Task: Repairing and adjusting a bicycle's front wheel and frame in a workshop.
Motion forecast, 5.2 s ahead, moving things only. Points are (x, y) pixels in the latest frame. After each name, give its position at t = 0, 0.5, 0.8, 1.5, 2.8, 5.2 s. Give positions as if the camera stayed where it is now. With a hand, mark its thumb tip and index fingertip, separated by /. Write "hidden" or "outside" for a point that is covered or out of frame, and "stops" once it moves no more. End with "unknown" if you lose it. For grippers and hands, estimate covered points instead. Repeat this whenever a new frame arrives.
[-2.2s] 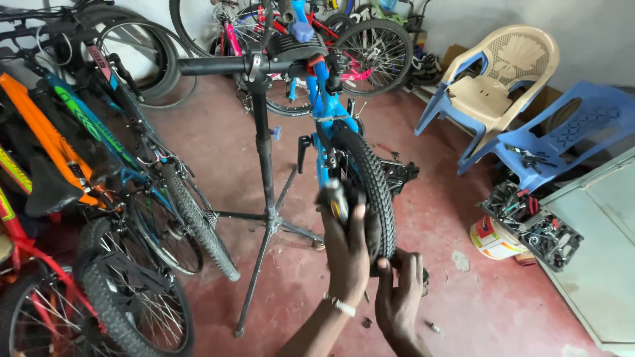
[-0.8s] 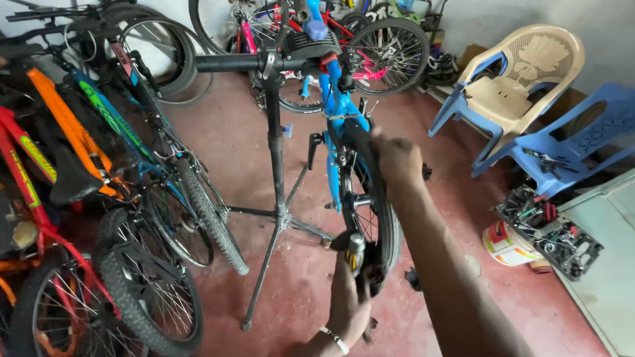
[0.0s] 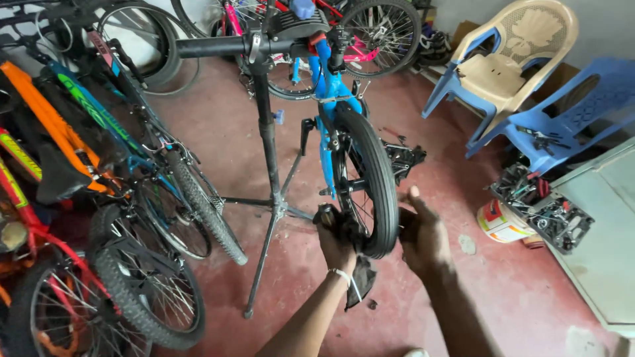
yellow-and-black screwdriver: (326, 217) (333, 224) (316, 182) (333, 241) (359, 254) hidden
black rag: (352, 253) (356, 242) (354, 222) (370, 275) (420, 191) (368, 83)
blue bicycle's rear wheel: (367, 183) (364, 185) (367, 184) (366, 182) (377, 176) (380, 144)
left hand: (329, 211)/(337, 219) (349, 234)/(341, 224) (327, 183)/(322, 183) (339, 239)/(347, 249) (382, 254)/(369, 247) unknown
right hand: (408, 196)/(405, 218) (379, 231)/(364, 223) (376, 225)/(364, 223) (357, 282)/(350, 294) (419, 189)/(410, 172) (378, 44)/(380, 52)

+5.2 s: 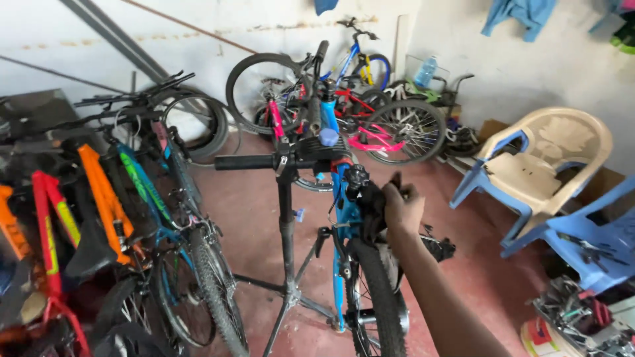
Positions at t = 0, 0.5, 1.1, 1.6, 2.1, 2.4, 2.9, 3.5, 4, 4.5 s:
yellow-and-black screwdriver: hidden hidden (301, 289) (352, 169) (358, 140) (347, 160) (331, 188) (329, 71) (323, 167) (316, 188)
black rag: (377, 218) (378, 197) (372, 223) (385, 222) (377, 217) (406, 232) (369, 191) (358, 207) (360, 207) (365, 217)
black seat post: (355, 182) (355, 182) (355, 182) (354, 183) (354, 174) (358, 176) (346, 190) (359, 86) (331, 224) (340, 236)
right hand: (388, 184)/(390, 190) (340, 174)/(353, 165) (353, 208)/(365, 180) (381, 232)/(392, 228) (375, 231)/(388, 236) (435, 213)/(419, 217) (364, 205)/(371, 175) (360, 216)/(366, 212) (359, 201)/(359, 183) (360, 203)/(354, 186)

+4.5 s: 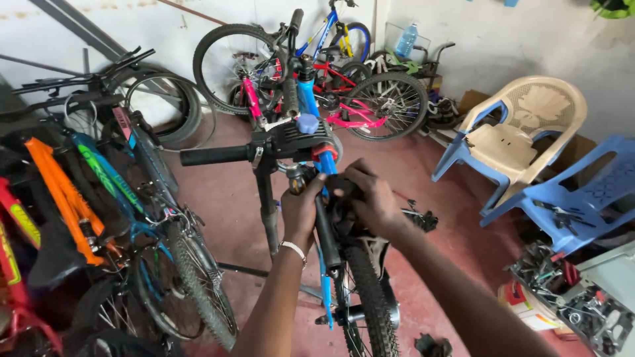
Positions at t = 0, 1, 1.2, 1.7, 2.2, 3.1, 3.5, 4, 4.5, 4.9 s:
yellow-and-black screwdriver: (296, 182) (285, 210) (285, 202) (286, 204) (268, 180) (264, 159) (230, 168) (303, 159) (330, 156) (335, 140)
black rag: (349, 213) (335, 217) (345, 208) (333, 214) (343, 187) (346, 205) (364, 210) (360, 209) stops
black seat post: (324, 230) (314, 252) (313, 250) (314, 253) (290, 240) (302, 187) (289, 175) (326, 159) (344, 162) (346, 164)
left hand: (326, 175)/(319, 188) (322, 195)/(317, 200) (327, 196)/(317, 200) (320, 199)/(312, 204) (291, 171)/(303, 196) (287, 136)/(287, 154) (256, 143)/(238, 148) (327, 134)/(302, 107) (348, 144)/(340, 110) (360, 137)/(352, 105)
right hand: (343, 197)/(336, 180) (325, 185)/(338, 184) (331, 165)/(339, 175) (333, 174)/(343, 175) (358, 177)/(332, 182) (326, 215)/(338, 225) (365, 223)/(369, 230) (353, 224)/(361, 232) (347, 220)/(362, 221) (347, 222)/(362, 227)

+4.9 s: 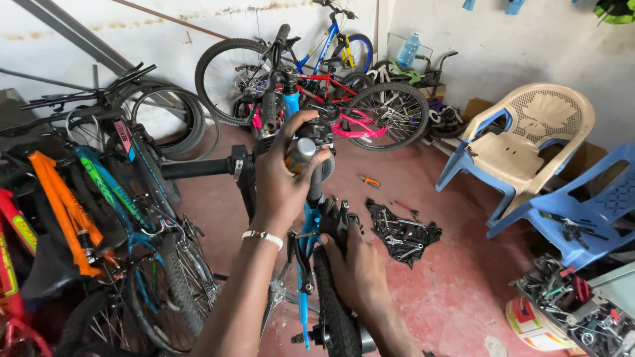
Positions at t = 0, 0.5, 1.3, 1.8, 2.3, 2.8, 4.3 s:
yellow-and-black screwdriver: (300, 155) (338, 222) (486, 316) (565, 329) (590, 337) (593, 335) (565, 300)
black rag: (337, 223) (361, 246) (558, 331) (607, 353) outside outside hidden
left hand: (326, 151)/(316, 119) (362, 229)/(338, 222) (523, 316)/(517, 325) (600, 322)/(605, 337) (622, 335)/(616, 335) (597, 311)/(601, 313) (590, 315)/(586, 318)
right hand: (325, 237)/(342, 243) (355, 241)/(347, 234) (622, 295)/(597, 292) outside/(628, 334) outside/(626, 341) outside (596, 313)/(604, 307)

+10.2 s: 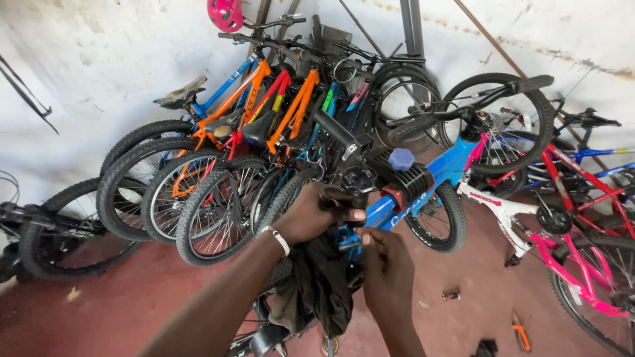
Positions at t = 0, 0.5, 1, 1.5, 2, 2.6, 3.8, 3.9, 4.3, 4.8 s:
silver hex key: (350, 244) (361, 235) (359, 234) (359, 235) (355, 235) (376, 240) (357, 232) stops
left hand: (365, 218)/(360, 213) (364, 217)/(352, 215) (364, 216)/(361, 209) (360, 215)/(362, 207) (363, 218)/(355, 217) (334, 232)/(336, 226) (348, 223)/(351, 209) (349, 223)/(351, 208) (339, 223)/(338, 222) (335, 222)/(329, 228)
right hand: (368, 235)/(357, 234) (372, 231)/(376, 234) (364, 237)/(371, 236) (356, 238)/(367, 242) (360, 235)/(355, 245) (392, 244)/(375, 243) (363, 233)/(351, 242) (361, 233)/(352, 243) (361, 242)/(359, 241) (355, 240)/(359, 236)

